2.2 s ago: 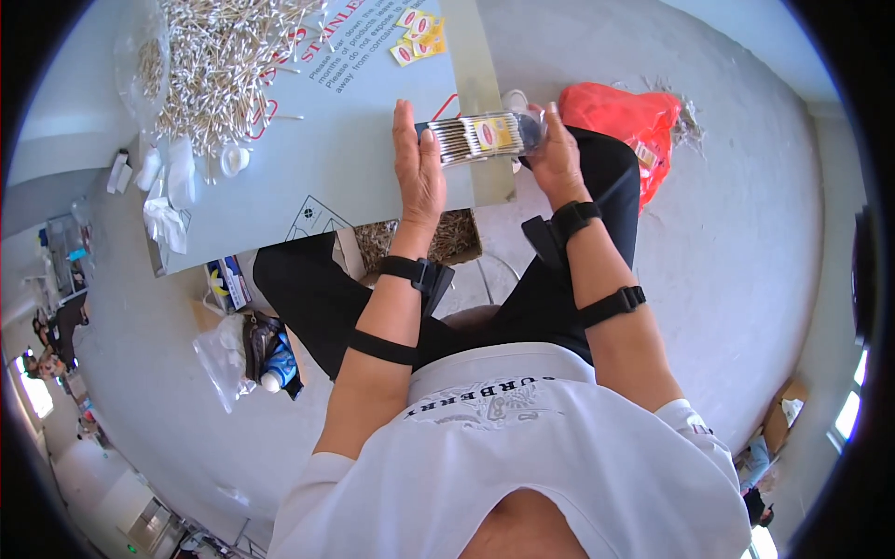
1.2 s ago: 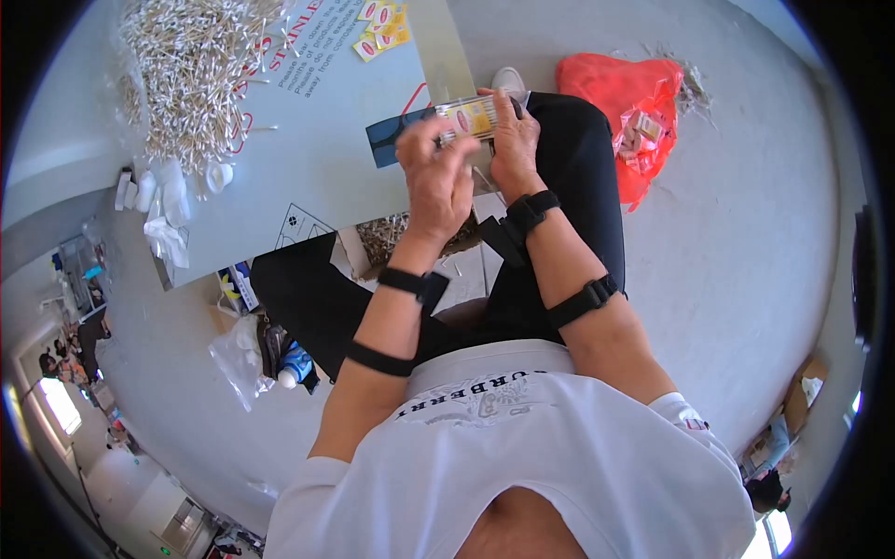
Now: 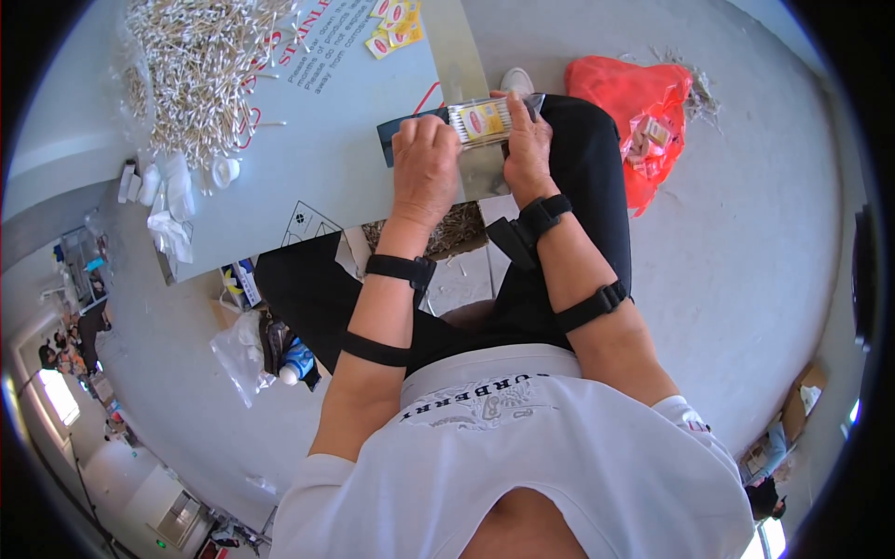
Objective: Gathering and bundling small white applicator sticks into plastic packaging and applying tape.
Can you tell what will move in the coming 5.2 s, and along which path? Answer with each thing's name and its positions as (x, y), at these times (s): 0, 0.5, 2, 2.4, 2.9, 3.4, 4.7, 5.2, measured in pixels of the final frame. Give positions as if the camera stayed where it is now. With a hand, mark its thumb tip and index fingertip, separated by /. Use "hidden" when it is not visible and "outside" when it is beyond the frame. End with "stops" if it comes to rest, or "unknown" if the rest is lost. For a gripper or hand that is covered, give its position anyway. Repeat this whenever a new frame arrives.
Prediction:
clear swab packet with yellow label: (482, 122) (488, 119) (458, 121) (466, 122) (479, 119) (465, 118) stops
left hand: (452, 146)/(449, 140) (452, 112)/(426, 80) (461, 130)/(426, 90) (446, 119)/(426, 87) (448, 116)/(427, 83) (412, 112)/(378, 88) (313, 107)/(305, 90) (319, 144)/(311, 132)
right hand: (511, 92)/(492, 94) (540, 90)/(529, 87) (504, 147)/(485, 97) (496, 148)/(477, 101) (516, 88)/(507, 115) (557, 82)/(553, 99) (366, 124)/(371, 125) (380, 119)/(388, 107)

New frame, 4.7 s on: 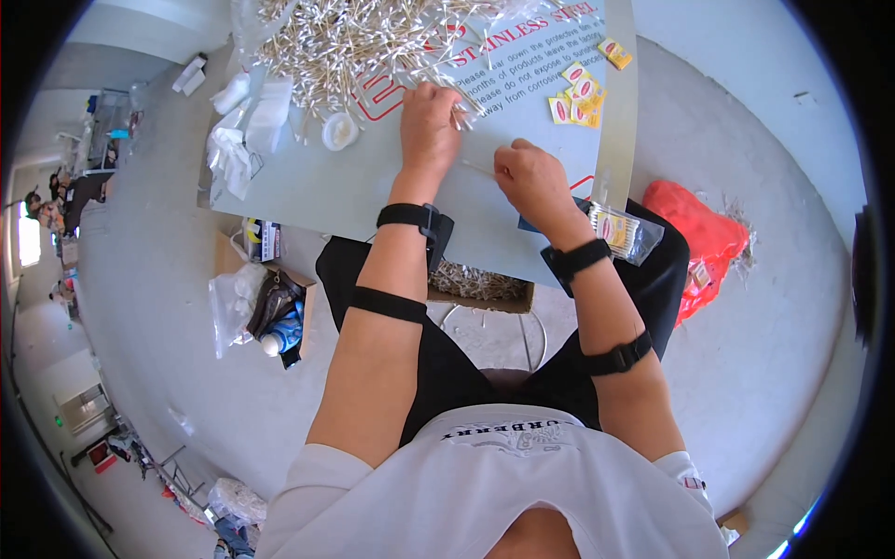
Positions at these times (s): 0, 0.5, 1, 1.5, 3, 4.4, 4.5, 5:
small bundle of cotton swabs: hidden hidden hidden (499, 172) (501, 179) (503, 182) (506, 183) (510, 190)
loose handful of cotton swabs: (461, 106) (481, 115) stops
left hand: (459, 117)/(462, 98) (450, 159)/(450, 142) (463, 156)/(462, 134) (463, 160)/(471, 152) (463, 143)/(471, 134) (459, 183)/(472, 163) (463, 186)/(478, 165) (472, 192)/(484, 174)
right hand: (505, 167)/(508, 170) (525, 172)/(535, 165) (521, 160)/(525, 155) (526, 174)/(527, 173) (534, 156)/(532, 148) (539, 194)/(543, 167) (538, 194)/(543, 166) (525, 206)/(530, 175)

